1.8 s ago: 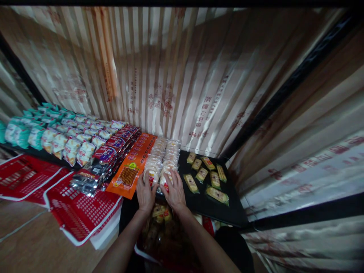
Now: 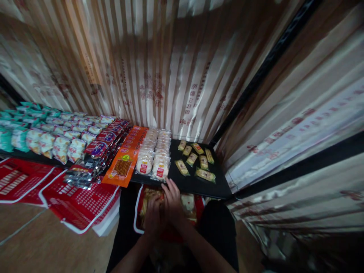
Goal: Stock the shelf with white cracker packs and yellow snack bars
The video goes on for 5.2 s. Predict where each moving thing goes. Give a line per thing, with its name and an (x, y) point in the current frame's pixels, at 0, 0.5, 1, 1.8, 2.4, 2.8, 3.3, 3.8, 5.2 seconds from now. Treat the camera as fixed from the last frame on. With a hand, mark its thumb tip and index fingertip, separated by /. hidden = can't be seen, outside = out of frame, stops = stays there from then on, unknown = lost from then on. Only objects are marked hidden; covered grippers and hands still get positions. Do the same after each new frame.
white round cracker pack with red label: hidden hidden (182, 201) (166, 209) (159, 206) (159, 202) (156, 195) (148, 182) (145, 170)
left hand: (161, 206)/(164, 200) (175, 219)/(180, 216) (172, 221)/(176, 216) (161, 206)/(164, 207) unknown
right hand: (167, 196)/(162, 185) (189, 197)/(188, 196) (187, 202)/(190, 198) (168, 212)/(165, 210) (163, 218)/(157, 216) (168, 213)/(162, 215) (161, 202)/(162, 200) (153, 187)/(155, 183) (161, 175)/(160, 164)

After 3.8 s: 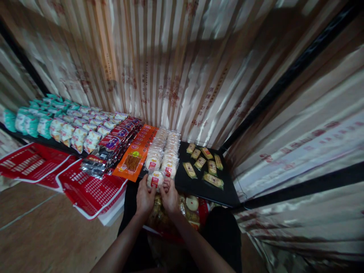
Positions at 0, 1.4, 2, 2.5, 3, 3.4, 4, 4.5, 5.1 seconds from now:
white round cracker pack with red label: (155, 180) (153, 167) stops
white round cracker pack with red label: (192, 203) (192, 203) (192, 203) (192, 203) (192, 203) (192, 203) (190, 203) (188, 204) (179, 205)
left hand: (153, 185)/(148, 175) (156, 171)/(148, 160) (157, 170)/(149, 160) (156, 169)/(150, 159) (157, 173)/(149, 163) (157, 179)/(154, 168) (169, 208)/(174, 208) (175, 219)/(180, 218) (173, 216)/(174, 208)
right hand: (161, 185)/(163, 181) (169, 174)/(169, 164) (168, 174)/(169, 164) (168, 174)/(169, 164) (168, 174)/(170, 164) (168, 174)/(170, 164) (185, 206)/(183, 200) (186, 204)/(189, 199) (179, 205)/(175, 199)

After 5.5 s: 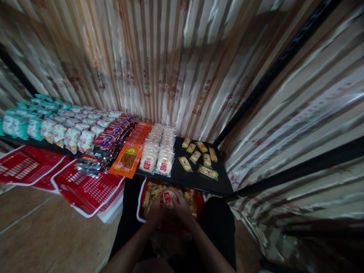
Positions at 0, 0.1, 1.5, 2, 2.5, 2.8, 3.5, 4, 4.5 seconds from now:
white round cracker pack with red label: (168, 198) (167, 198) (159, 195) (158, 191) (160, 190) (160, 189) (161, 182) (164, 173) (166, 170)
right hand: (172, 195)/(168, 190) (171, 194)/(167, 190) (163, 195)/(163, 188) (164, 192)/(164, 187) (163, 192)/(163, 186) (162, 191)/(162, 185) (165, 183)/(165, 182) (167, 174)/(168, 173) (169, 170)/(170, 168)

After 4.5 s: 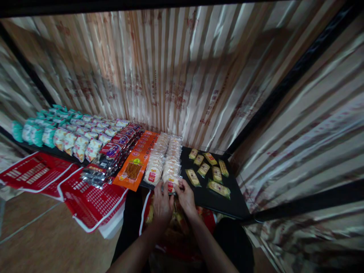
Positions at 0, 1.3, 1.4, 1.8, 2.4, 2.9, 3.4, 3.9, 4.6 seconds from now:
left hand: (169, 195)/(167, 182) (165, 195)/(166, 184) (164, 191)/(160, 179) (158, 177)/(149, 167) (159, 175)/(151, 165) (159, 175)/(151, 165) (159, 174)/(151, 164) (159, 175)/(151, 165) (166, 179)/(155, 165)
right hand: (175, 184)/(175, 181) (174, 189)/(180, 176) (174, 188)/(180, 176) (173, 188)/(180, 175) (173, 188)/(179, 175) (173, 189)/(173, 178) (172, 187)/(171, 176) stops

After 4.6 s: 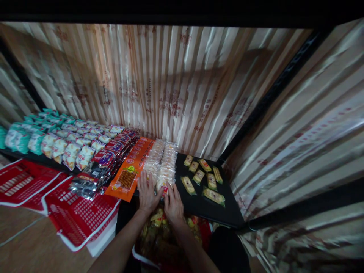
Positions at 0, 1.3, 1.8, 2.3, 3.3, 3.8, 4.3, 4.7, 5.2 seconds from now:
left hand: (161, 187)/(150, 173) (163, 189)/(157, 174) stops
right hand: (167, 195)/(167, 183) (175, 174)/(175, 167) unknown

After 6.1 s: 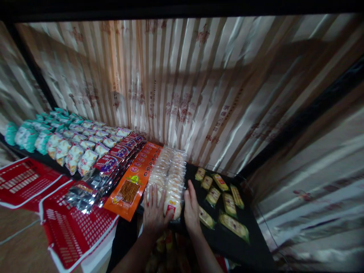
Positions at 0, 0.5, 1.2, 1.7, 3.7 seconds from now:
left hand: (171, 208)/(165, 190) (170, 208)/(164, 191) (166, 210)/(162, 193) (156, 194)/(150, 180) (152, 154)/(158, 158)
right hand: (187, 192)/(190, 182) (174, 199)/(187, 189) (174, 200)/(187, 189) (173, 200)/(187, 190) (192, 169)/(182, 167)

